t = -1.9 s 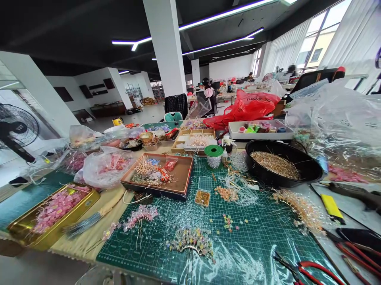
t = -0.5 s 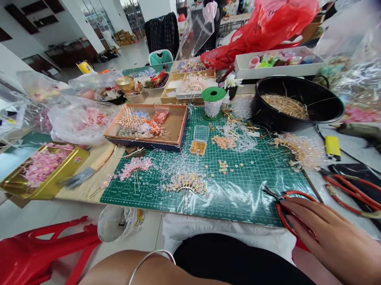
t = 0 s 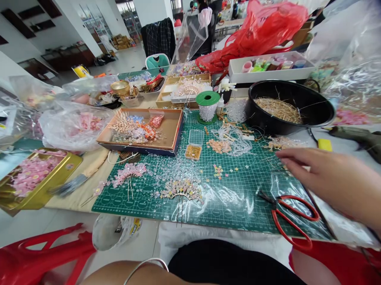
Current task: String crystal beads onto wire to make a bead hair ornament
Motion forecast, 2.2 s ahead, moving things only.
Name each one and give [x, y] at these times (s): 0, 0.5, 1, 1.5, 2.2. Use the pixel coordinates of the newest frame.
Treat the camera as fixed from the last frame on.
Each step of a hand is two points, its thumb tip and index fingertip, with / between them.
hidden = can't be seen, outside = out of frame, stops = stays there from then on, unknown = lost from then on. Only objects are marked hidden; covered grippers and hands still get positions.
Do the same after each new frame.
right hand: [284, 163]/[277, 158] [276, 162]/[270, 164] [272, 161]/[266, 164] [269, 186]/[263, 192] [259, 155]/[261, 155]

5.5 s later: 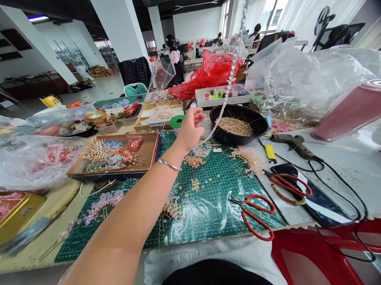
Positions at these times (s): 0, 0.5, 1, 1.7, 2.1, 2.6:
bunch of clear crystal bead strands: [208, 138] [204, 133] [202, 142] [203, 139] [201, 143] [198, 148]
left hand: [199, 129]/[202, 115] [200, 141]/[198, 140] [206, 119]/[205, 123] [213, 113]/[212, 120] [213, 117]/[211, 124] [208, 129]/[206, 134]

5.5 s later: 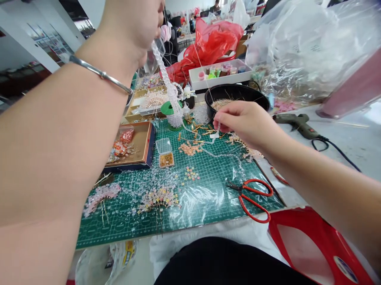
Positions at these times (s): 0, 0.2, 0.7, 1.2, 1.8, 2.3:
bunch of clear crystal bead strands: [173, 99] [172, 102] [169, 103] [183, 136] [199, 149] [201, 151]
left hand: outside outside outside [198, 92]/[209, 89] [236, 124]/[233, 124] [221, 125]/[209, 131]

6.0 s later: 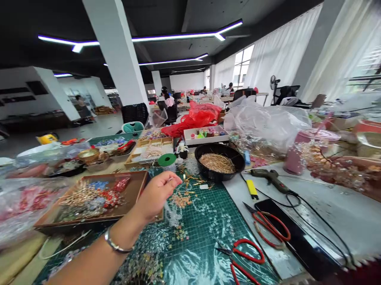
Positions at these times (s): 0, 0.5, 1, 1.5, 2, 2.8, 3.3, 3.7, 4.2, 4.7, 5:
bunch of clear crystal bead strands: [173, 212] [177, 213] [169, 205] [162, 202] [165, 198] [166, 198] [167, 199] [176, 181] [172, 185] [172, 193] [173, 193]
left hand: [179, 178]/[179, 183] [180, 179]/[180, 183] [177, 163]/[176, 168] [170, 162]/[170, 168] [173, 155]/[172, 161] [168, 151]/[176, 165] [177, 169]/[183, 172] [176, 187]/[177, 177] [173, 155]/[172, 154] [172, 162]/[171, 163] [171, 165]/[169, 165]

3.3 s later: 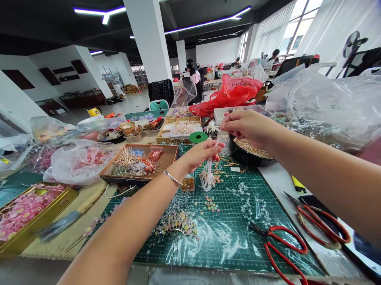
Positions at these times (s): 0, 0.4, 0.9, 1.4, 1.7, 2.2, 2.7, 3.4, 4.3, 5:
bunch of clear crystal bead strands: [208, 173] [220, 157] [218, 160] [214, 167] [215, 168] [216, 169] [218, 169] [218, 171] [217, 171] [206, 164]
left hand: [222, 145]/[224, 149] [214, 164]/[213, 154] [223, 127]/[220, 127] [218, 137]/[216, 137] [217, 139]/[214, 140] [221, 144]/[219, 143] [222, 144]/[221, 144] [221, 141]/[219, 141] [224, 144]/[219, 143] [214, 132]/[212, 133]
right hand: [220, 128]/[226, 131] [224, 118]/[234, 117] [215, 115]/[224, 119] [224, 111]/[226, 120] [231, 113]/[234, 122] [218, 143]/[217, 144] [225, 142]/[228, 144] [220, 138]/[223, 138] [226, 122]/[235, 122] [236, 102]/[244, 102]

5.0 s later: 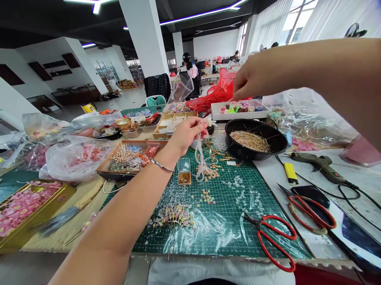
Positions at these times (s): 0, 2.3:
bunch of clear crystal bead strands: [201, 158] [207, 165]
left hand: [208, 126]/[206, 127] [220, 130]/[222, 135]

